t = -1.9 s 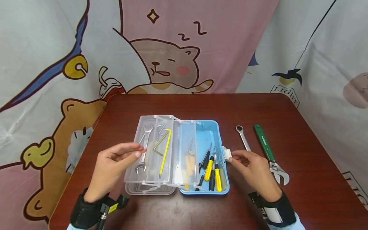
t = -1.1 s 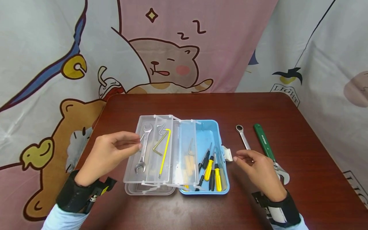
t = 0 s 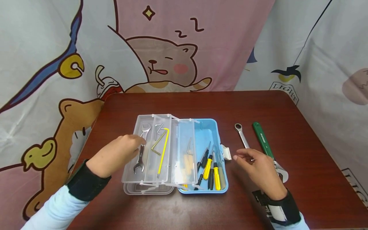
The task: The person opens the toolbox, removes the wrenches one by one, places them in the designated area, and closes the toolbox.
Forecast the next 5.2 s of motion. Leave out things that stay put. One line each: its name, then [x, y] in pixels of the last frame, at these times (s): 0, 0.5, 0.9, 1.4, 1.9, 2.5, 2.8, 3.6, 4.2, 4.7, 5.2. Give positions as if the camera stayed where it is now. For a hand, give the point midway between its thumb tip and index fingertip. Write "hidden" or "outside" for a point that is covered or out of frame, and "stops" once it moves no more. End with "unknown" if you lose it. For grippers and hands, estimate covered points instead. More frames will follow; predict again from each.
left hand: [140, 151] [144, 156] [145, 154] [145, 150] [144, 145] [144, 147] [144, 144] [142, 145] [140, 144] [138, 143] [134, 143]

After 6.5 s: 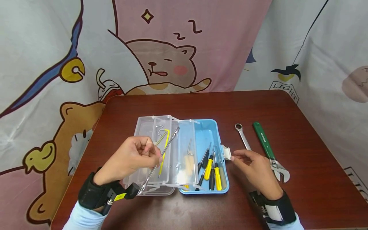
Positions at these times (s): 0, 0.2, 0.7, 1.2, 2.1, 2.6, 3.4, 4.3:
silver double open-end wrench: [159, 160] [165, 163] [178, 164] [191, 165] [205, 164] [209, 167] [233, 157] [248, 154]
left hand: [148, 160] [153, 163] [167, 166] [181, 168] [198, 168] [203, 171] [204, 170] [118, 157]
right hand: [234, 157] [232, 157] [224, 158] [216, 159] [210, 159] [208, 161] [232, 151] [246, 147]

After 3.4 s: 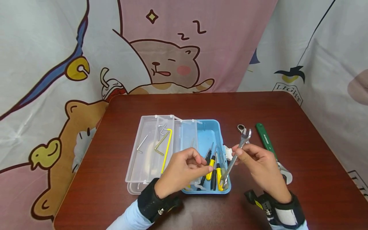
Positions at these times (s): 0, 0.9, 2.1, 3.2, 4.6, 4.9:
silver double open-end wrench: [236, 157] [250, 155] [244, 158] stops
left hand: [206, 170] [121, 155] [121, 155] [121, 156] [135, 158] [134, 158]
right hand: [234, 151] [249, 148] [242, 156] [241, 156] [245, 155] [245, 155]

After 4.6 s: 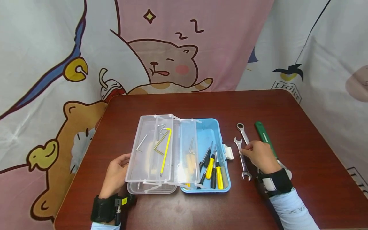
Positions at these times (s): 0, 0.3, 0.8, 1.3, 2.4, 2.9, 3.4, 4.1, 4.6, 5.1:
blue plastic toolbox with clear lid: [181, 155] [181, 155] [181, 154] [182, 154] [188, 151] [196, 149] [200, 149] [201, 151] stops
left hand: [134, 158] [133, 158] [132, 157] [129, 154] [150, 147] [175, 152] [204, 158] [225, 168] [224, 177] [216, 171]
right hand: [245, 153] [244, 154] [244, 154] [242, 151] [227, 150] [227, 150] [229, 149] [228, 149] [227, 152] [226, 153]

